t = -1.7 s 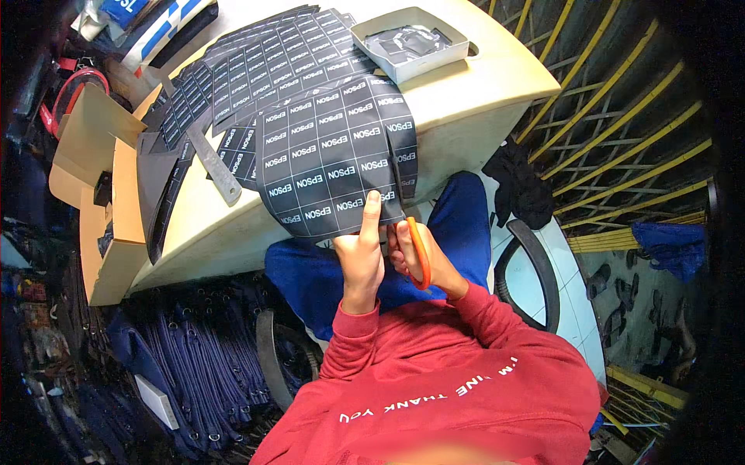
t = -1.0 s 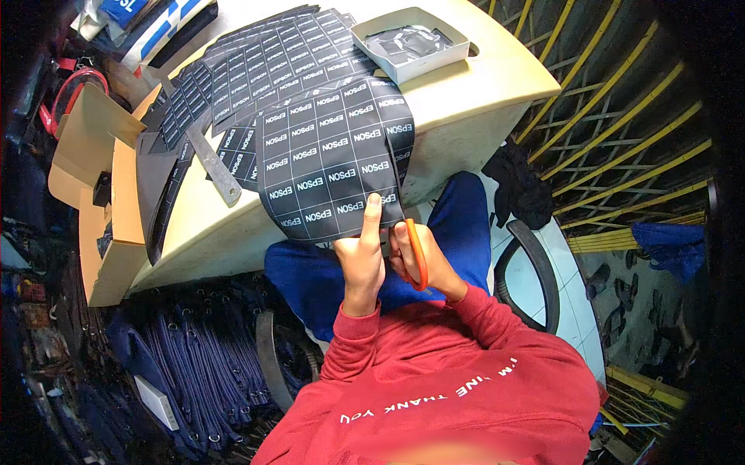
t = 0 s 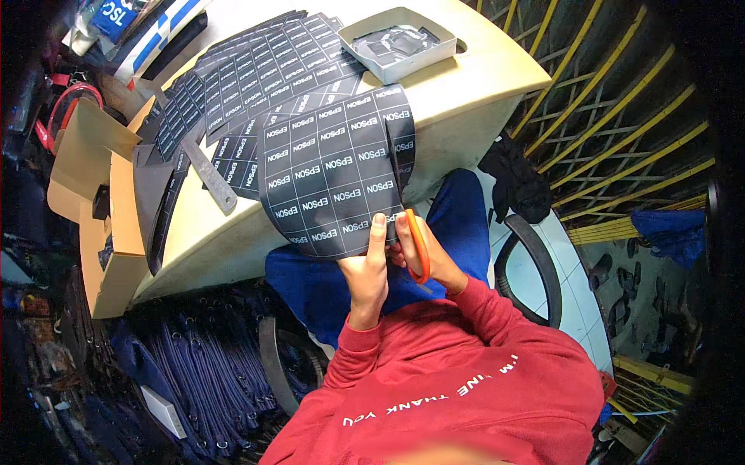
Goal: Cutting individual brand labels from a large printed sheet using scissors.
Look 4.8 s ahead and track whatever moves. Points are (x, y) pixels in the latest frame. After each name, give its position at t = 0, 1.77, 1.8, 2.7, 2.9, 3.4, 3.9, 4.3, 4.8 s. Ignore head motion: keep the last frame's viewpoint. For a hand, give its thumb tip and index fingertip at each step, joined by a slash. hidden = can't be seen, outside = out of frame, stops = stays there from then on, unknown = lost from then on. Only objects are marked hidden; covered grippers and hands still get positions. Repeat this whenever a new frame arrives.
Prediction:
orange-handled scissors: (407, 216) (409, 207) (409, 207) (409, 205) (410, 206) (412, 204) (412, 202) stops
large black EPSON label sheet: (329, 176) (334, 185) (334, 185) (333, 188) (333, 189) (335, 195) (333, 193) (336, 165) (341, 179)
left hand: (381, 219)/(357, 203) (387, 236)/(359, 215) (386, 235)/(358, 215) (384, 239)/(361, 221) (382, 239)/(361, 223) (383, 247)/(373, 239) (382, 255)/(372, 246) (370, 235)/(366, 194) (378, 125)/(383, 93)
right hand: (400, 216)/(392, 241) (401, 201)/(393, 229) (401, 202)/(394, 228) (400, 201)/(401, 233) (401, 204)/(402, 230) (401, 202)/(401, 228) (403, 200)/(405, 229) (403, 197)/(407, 225) (402, 196)/(407, 223)

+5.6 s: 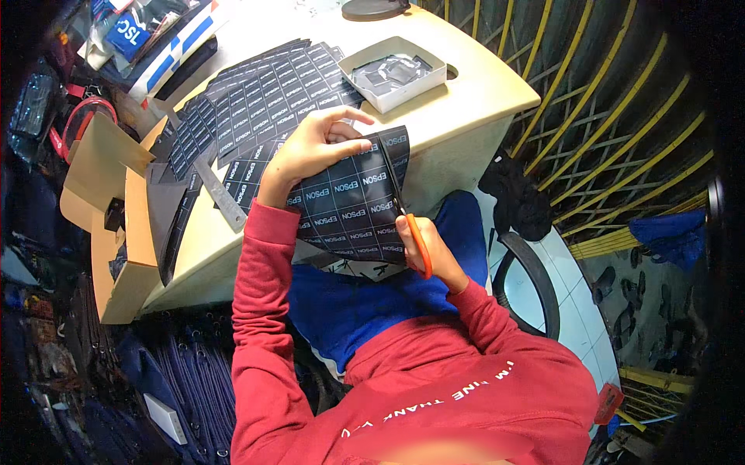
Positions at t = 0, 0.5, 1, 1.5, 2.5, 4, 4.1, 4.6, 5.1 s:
orange-handled scissors: (407, 219) (408, 217) (407, 216) (408, 214) (437, 228) (382, 224) (387, 234) (415, 291) (416, 294)
large black EPSON label sheet: (340, 200) (339, 198) (332, 189) (331, 194) (303, 131) (288, 135) stops
black EPSON label strip: hidden hidden (398, 165) (400, 169) (333, 91) (311, 256) (301, 253) (316, 280) (337, 291)
left hand: (367, 148)/(372, 127) (373, 155)/(392, 131) (368, 155)/(392, 138) (370, 165)/(398, 142) (269, 80)/(279, 59) (322, 276)/(309, 227) (317, 276)/(298, 223) (328, 290)/(323, 232) (344, 309)/(350, 249)
right hand: (396, 219)/(408, 242) (397, 219)/(407, 244) (398, 219)/(407, 245) (401, 217)/(407, 244) (435, 233)/(436, 263) (366, 265)/(358, 243) (391, 283)/(368, 250) (428, 326)/(417, 302) (426, 319)/(425, 312)

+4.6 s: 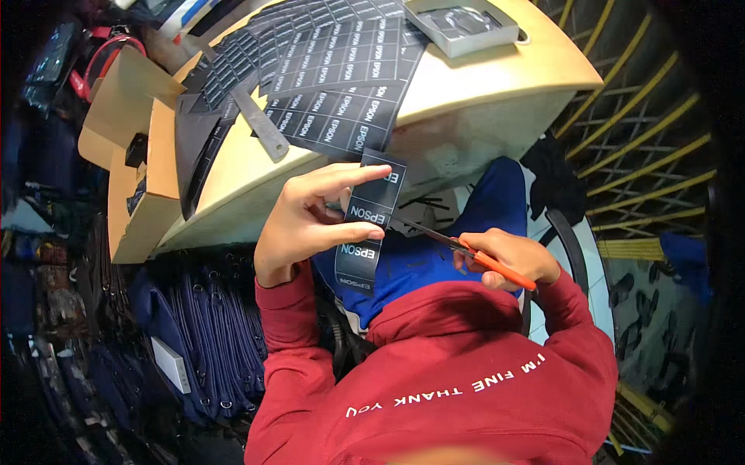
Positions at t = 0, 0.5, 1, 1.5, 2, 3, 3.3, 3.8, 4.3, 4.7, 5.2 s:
orange-handled scissors: (468, 250) (466, 253) (468, 253) (468, 253) (465, 255) (462, 254) (469, 247) (488, 253) (502, 208) (504, 152) (487, 199)
black EPSON label strip: (367, 221) (388, 237) (394, 235) (393, 236) (395, 235) (383, 249) (375, 238) (422, 72) (429, 58) (456, 169) (402, 182)
single black EPSON label: hidden hidden hidden hidden hidden (409, 200) (397, 178) outside hidden hidden hidden
left hand: (378, 234)/(383, 168) (392, 259)/(409, 192) (397, 254)/(414, 191) (394, 253)/(412, 193) (397, 251)/(415, 192) (392, 258)/(406, 191) (383, 239)/(395, 169) (438, 25)/outside (443, 28)/outside (470, 145)/(449, 115) (422, 197)/(410, 139)
right hand: (481, 290)/(464, 263) (474, 282)/(472, 275) (500, 285)/(466, 273) (498, 285)/(464, 273) (469, 280)/(467, 274) (464, 276)/(476, 274) (472, 266)/(485, 272) (492, 261)/(491, 286) (509, 220)/(485, 242) (463, 184)/(468, 173) (482, 240)/(469, 206)

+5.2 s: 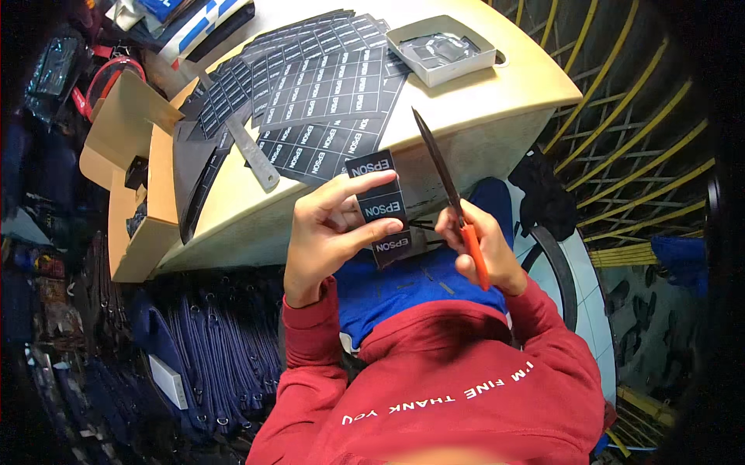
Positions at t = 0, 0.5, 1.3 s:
orange-handled scissors: (462, 221) (480, 263) (477, 265)
black EPSON label strip: (380, 209) (388, 239) (397, 254)
left hand: (399, 222)/(386, 169) (393, 263)/(401, 195) (394, 283)/(425, 219)
right hand: (456, 260)/(447, 228) (504, 298)/(480, 278) (495, 295)/(484, 282)

